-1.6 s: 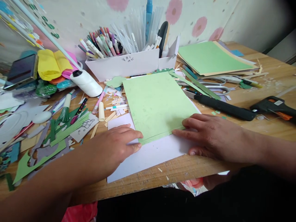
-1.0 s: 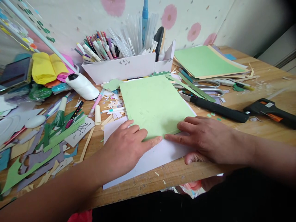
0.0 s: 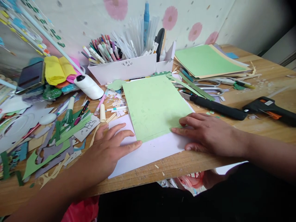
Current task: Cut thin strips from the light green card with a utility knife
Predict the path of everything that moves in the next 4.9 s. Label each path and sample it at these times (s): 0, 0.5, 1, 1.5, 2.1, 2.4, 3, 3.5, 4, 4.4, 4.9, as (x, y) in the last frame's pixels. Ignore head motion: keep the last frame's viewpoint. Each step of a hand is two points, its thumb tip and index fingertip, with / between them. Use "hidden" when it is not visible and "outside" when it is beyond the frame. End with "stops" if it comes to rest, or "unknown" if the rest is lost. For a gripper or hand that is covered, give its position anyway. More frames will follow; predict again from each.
light green card sheet: (155, 107) (156, 103) (155, 101) (155, 104) (155, 106) (157, 106) (152, 101) (147, 104) (149, 102) stops
black utility knife: (214, 106) (214, 106) (214, 106) (214, 106) (214, 106) (209, 102) (222, 90) (220, 101) (219, 117) (219, 119) (219, 120)
left hand: (117, 145)/(141, 145) (160, 134)/(168, 136) (152, 130)/(169, 135) (140, 132)/(161, 140) (120, 140)/(142, 144) (133, 132)/(147, 138) (164, 131)/(172, 124) (161, 133)/(167, 129) (162, 131)/(173, 126) (166, 132)/(183, 129) (168, 133)/(183, 127)
right hand: (185, 145)/(172, 131) (183, 151)/(171, 131) (202, 139)/(188, 121) (209, 133)/(196, 120) (207, 132)/(195, 122) (213, 109)/(206, 100) (230, 91)/(211, 89) (220, 104)/(212, 106) (223, 120)/(207, 111) (224, 120)/(207, 111) (227, 120)/(208, 112)

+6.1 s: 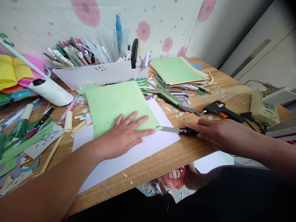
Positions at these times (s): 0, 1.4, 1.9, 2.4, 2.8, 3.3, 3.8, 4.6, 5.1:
black utility knife: (191, 132) (190, 132) (189, 137) (188, 141) (186, 137) (184, 136) (179, 137) (176, 140) (173, 141)
left hand: (140, 138)/(154, 132) (138, 134)/(153, 133) (138, 135)/(153, 132) (140, 135)/(153, 132) (140, 135)/(153, 131) (138, 136)/(154, 132) (139, 137)/(153, 132) (135, 140)/(152, 131) (129, 144)/(145, 134)

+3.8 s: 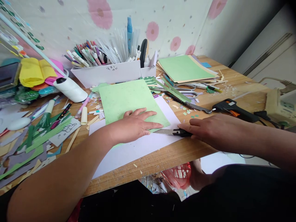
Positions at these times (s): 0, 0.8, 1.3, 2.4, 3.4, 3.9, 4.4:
black utility knife: (187, 133) (184, 135) (182, 136) (175, 138) hidden hidden (185, 136)
left hand: (147, 131)/(161, 127) (143, 134)/(160, 126) (138, 138)/(153, 129) (130, 141)/(145, 134) (137, 137)/(151, 125) (138, 135)/(152, 127) unknown
right hand: (193, 135)/(179, 129) (193, 138)/(178, 132) (194, 138)/(176, 131) (192, 137)/(170, 133) unknown

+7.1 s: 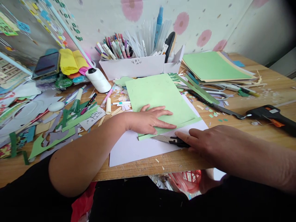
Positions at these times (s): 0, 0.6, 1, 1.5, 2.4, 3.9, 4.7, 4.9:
black utility knife: hidden (170, 151) (181, 148) (184, 139) stops
thin light green card strip: (171, 128) (170, 128) (166, 103) (177, 120) (174, 113) (177, 114) (177, 114) (176, 111)
left hand: (153, 131)/(175, 129) (155, 131)/(172, 129) (154, 108)/(163, 101) (168, 125)/(177, 118) (155, 107)/(154, 108) (156, 111)/(154, 114) (152, 107)/(149, 113) (149, 101)/(145, 106)

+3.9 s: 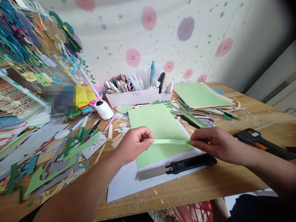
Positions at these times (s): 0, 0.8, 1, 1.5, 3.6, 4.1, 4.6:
thin light green card strip: (171, 142) (170, 142) (169, 140) (164, 142) (178, 181) (173, 164) hidden
left hand: (153, 140)/(151, 142) (150, 136)/(147, 142) (146, 131)/(144, 135) (151, 130)/(148, 136) (173, 158)/(164, 163) (164, 145)/(157, 152) (151, 129)/(149, 129)
right hand: (190, 142)/(194, 148) (193, 149)/(203, 153) (195, 147)/(206, 152) (182, 150)/(192, 165) (171, 168)/(178, 168) (172, 168)/(178, 167) unknown

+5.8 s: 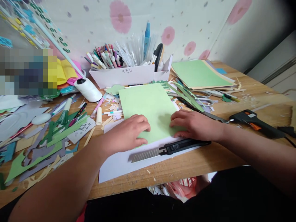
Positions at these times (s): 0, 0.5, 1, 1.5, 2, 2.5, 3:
light green card sheet: (149, 112) (149, 111) (151, 108) (151, 108) (150, 106) stops
left hand: (145, 140)/(148, 135) (144, 144)/(150, 133) (144, 136)/(142, 138) (152, 135)/(149, 137) (149, 129)/(147, 135) (148, 130)/(151, 128) (145, 130)/(161, 131)
right hand: (174, 135)/(170, 128) (175, 134)/(169, 124) (175, 131)/(176, 130) (174, 128)/(178, 132) (173, 125)/(177, 128) (173, 125)/(176, 126) (178, 123)/(185, 122)

